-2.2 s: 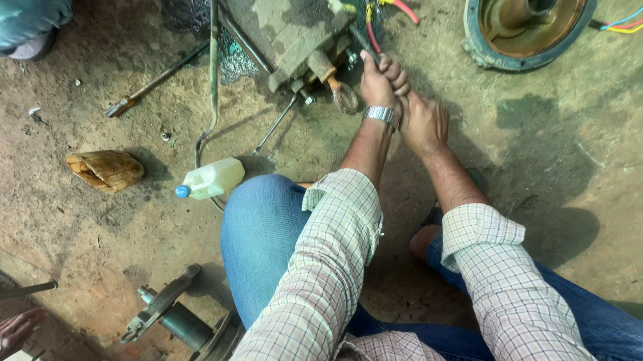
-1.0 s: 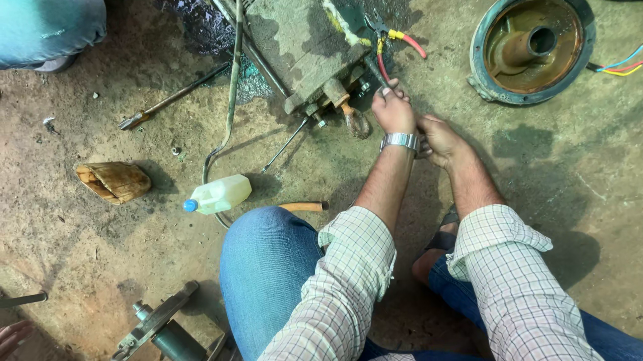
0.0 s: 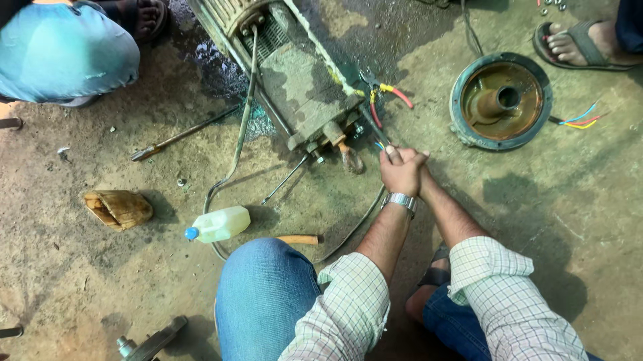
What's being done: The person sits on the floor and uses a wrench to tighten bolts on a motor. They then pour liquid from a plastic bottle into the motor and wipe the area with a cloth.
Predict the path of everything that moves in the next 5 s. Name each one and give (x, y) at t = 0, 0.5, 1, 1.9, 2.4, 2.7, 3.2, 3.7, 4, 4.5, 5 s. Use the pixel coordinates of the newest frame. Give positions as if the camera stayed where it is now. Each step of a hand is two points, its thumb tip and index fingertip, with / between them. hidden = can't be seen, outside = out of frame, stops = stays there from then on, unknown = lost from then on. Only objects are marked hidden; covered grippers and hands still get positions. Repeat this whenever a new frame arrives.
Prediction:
left hand: (422, 152)/(395, 145) (430, 158)/(385, 146) (396, 177)/(394, 148) (428, 150)/(385, 144) (405, 166)/(403, 134) (438, 149)/(380, 152) (412, 161)/(395, 146) (399, 170)/(393, 147) (423, 163)/(378, 151) (398, 155)/(393, 153) (378, 138)/(391, 142)
right hand: (381, 147)/(379, 160) (381, 144)/(378, 159) (373, 149)/(379, 159) (385, 137)/(380, 151) (389, 146)/(396, 152) (389, 135)/(384, 155) (381, 147)/(380, 162) (381, 154)/(387, 160) (383, 154)/(379, 163) (381, 162)/(385, 165) (382, 160)/(385, 170)

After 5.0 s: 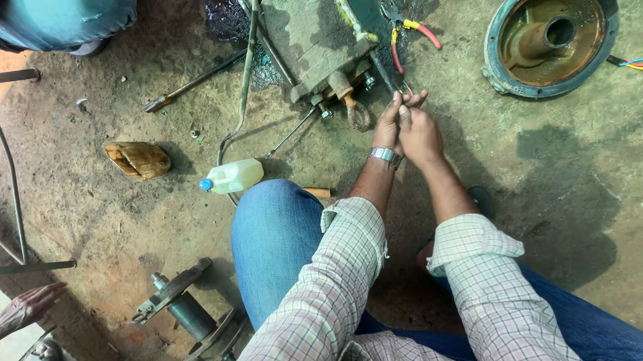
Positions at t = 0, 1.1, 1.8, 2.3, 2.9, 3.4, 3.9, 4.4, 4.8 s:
left hand: (397, 86)/(411, 90) (411, 81)/(413, 94) (397, 92)/(405, 96) (396, 88)/(411, 92) (416, 103)/(414, 94) (404, 97)/(413, 93) (397, 92)/(414, 93) (401, 96)/(411, 97) (395, 90)/(408, 91)
right hand: (401, 111)/(404, 121) (406, 107)/(402, 121) (406, 109)/(405, 125) (401, 105)/(398, 111) (393, 99)/(395, 106) (403, 108)/(408, 114) (407, 108)/(406, 122) (403, 116)/(400, 124) (404, 114)/(409, 120)

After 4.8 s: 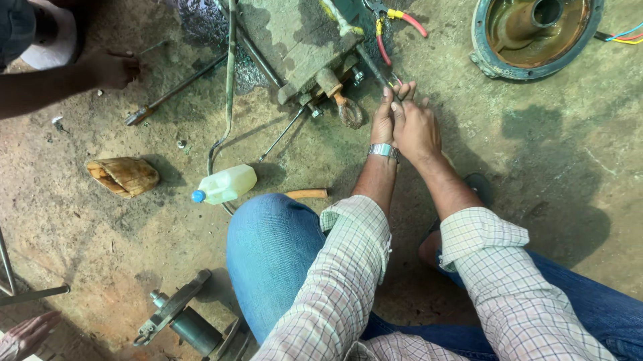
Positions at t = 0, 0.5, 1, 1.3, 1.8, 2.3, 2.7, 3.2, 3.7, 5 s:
left hand: (384, 83)/(398, 83) (387, 87)/(389, 92) (389, 84)/(395, 88) (391, 86)/(400, 86) (395, 87)/(397, 90) (399, 90)/(397, 93) (395, 90)/(401, 88) (395, 89)/(394, 95) (393, 90)/(397, 94) (389, 92)/(400, 88)

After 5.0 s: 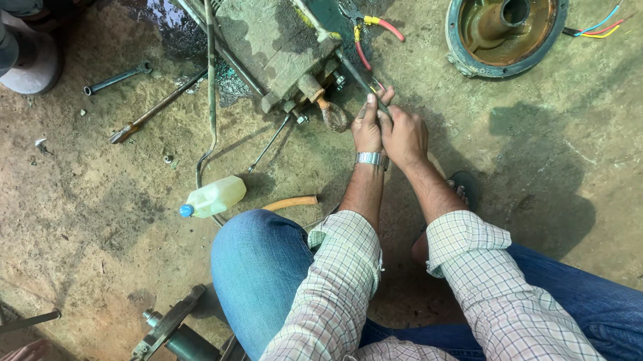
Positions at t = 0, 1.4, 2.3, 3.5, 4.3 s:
left hand: (371, 95)/(382, 91) (374, 95)/(381, 93) (375, 92)/(384, 90) (329, 112)/(313, 104) (340, 109)/(322, 99)
right hand: (381, 114)/(385, 117) (388, 116)/(386, 117) (383, 113)/(386, 112) (373, 99)/(373, 117) (367, 85)/(369, 100)

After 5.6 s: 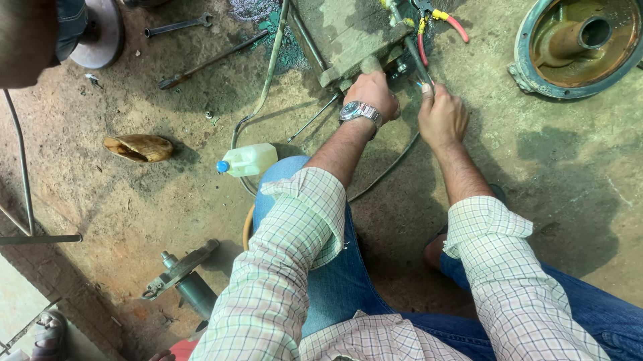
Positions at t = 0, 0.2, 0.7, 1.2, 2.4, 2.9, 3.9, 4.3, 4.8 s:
long steel tie bolt: (414, 54) (419, 57) (432, 46) (437, 47) (416, 57) stops
stained cut-open plastic container: (139, 148) (139, 148) (139, 148) (139, 148) (276, 84) (489, 103) (471, 98) (436, 68) (430, 59)
left hand: (388, 96)/(379, 86) (391, 95)/(385, 86) (345, 103)/(340, 109) (170, 163)/(143, 153) (292, 144)/(281, 145) (489, 175)/(485, 168) (355, 31)/(315, 5) (352, 18)/(307, 14) (355, 27)/(319, 19)
right hand: (428, 88)/(431, 99) (428, 85)/(430, 99) (444, 88)/(448, 99) (449, 89)/(453, 99) (339, 149)/(331, 97) (491, 167)/(518, 124) (494, 131)/(513, 117) (464, 75)/(474, 60) (456, 49)/(466, 43)

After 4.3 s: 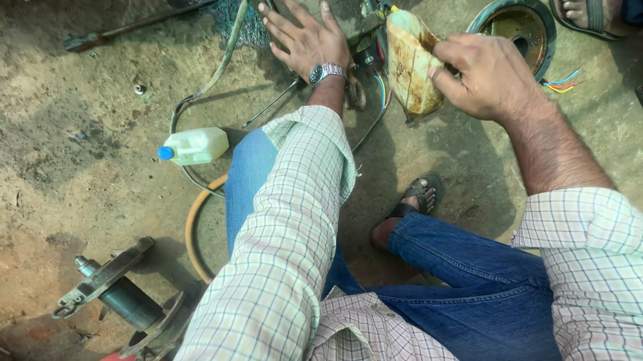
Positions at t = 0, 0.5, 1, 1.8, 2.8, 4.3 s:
stained cut-open plastic container: (414, 64) (409, 58) (409, 44) (416, 43) (456, 70) (429, 90)
left hand: outside (322, 10)/outside (322, 10)/outside (323, 10)/outside (318, 5)/outside (336, 8)/outside
right hand: (435, 74)/(443, 61) (428, 49)/(435, 44) (425, 24)/(438, 24) (428, 17)/(438, 12) (482, 85)/(492, 83) (421, 62)/(426, 63)

